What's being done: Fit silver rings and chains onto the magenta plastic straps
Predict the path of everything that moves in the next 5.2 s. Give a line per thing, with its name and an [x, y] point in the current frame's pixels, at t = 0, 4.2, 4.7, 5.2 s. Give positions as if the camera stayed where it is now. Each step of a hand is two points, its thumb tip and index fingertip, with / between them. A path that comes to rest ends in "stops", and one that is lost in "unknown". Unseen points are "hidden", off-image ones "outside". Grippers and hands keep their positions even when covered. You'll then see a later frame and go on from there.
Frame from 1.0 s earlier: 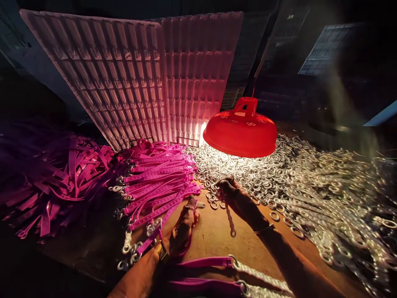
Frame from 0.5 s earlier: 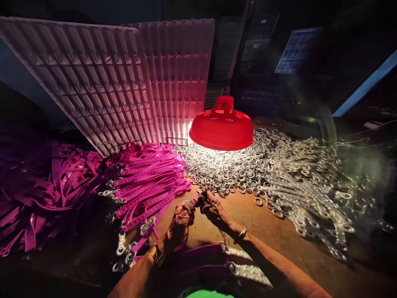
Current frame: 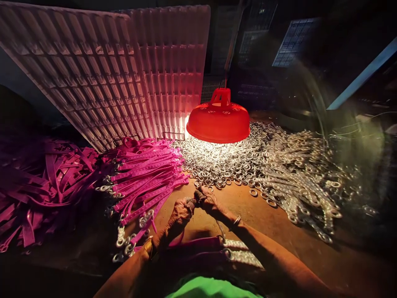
silver chain with rings: hidden hidden [213, 180] [202, 203]
right hand: [197, 193]/[199, 199] [210, 157]/[207, 157] [209, 177]/[210, 180] [202, 202]/[200, 203]

